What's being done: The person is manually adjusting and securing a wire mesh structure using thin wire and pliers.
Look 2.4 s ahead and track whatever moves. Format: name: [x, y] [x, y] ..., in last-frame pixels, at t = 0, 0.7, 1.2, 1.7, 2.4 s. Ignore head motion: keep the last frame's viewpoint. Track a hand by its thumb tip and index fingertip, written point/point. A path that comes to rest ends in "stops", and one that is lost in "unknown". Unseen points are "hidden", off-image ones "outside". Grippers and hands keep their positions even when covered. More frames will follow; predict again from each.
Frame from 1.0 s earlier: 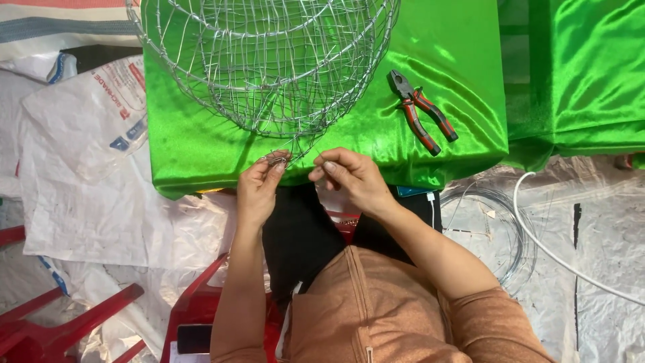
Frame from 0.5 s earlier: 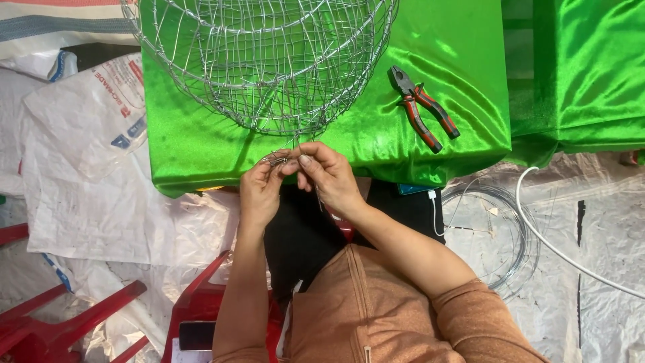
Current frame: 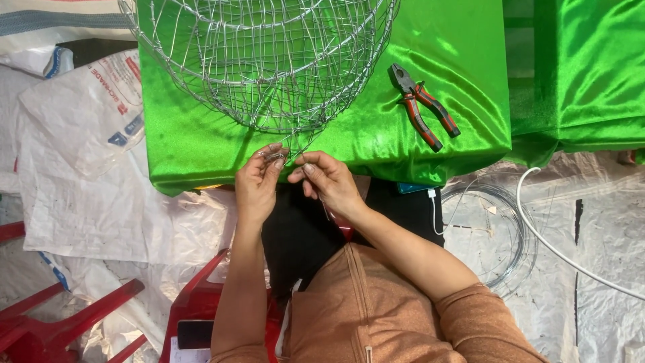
thin tying wire: [311, 184] [303, 181] [303, 175] stops
left hand: [279, 159]/[278, 143] [277, 161]/[277, 150] [281, 162]/[282, 153] [280, 161]/[283, 155] [293, 151]/[285, 138]
right hand: [306, 165]/[296, 159] [297, 174]/[287, 172] [303, 173]/[294, 170] stops

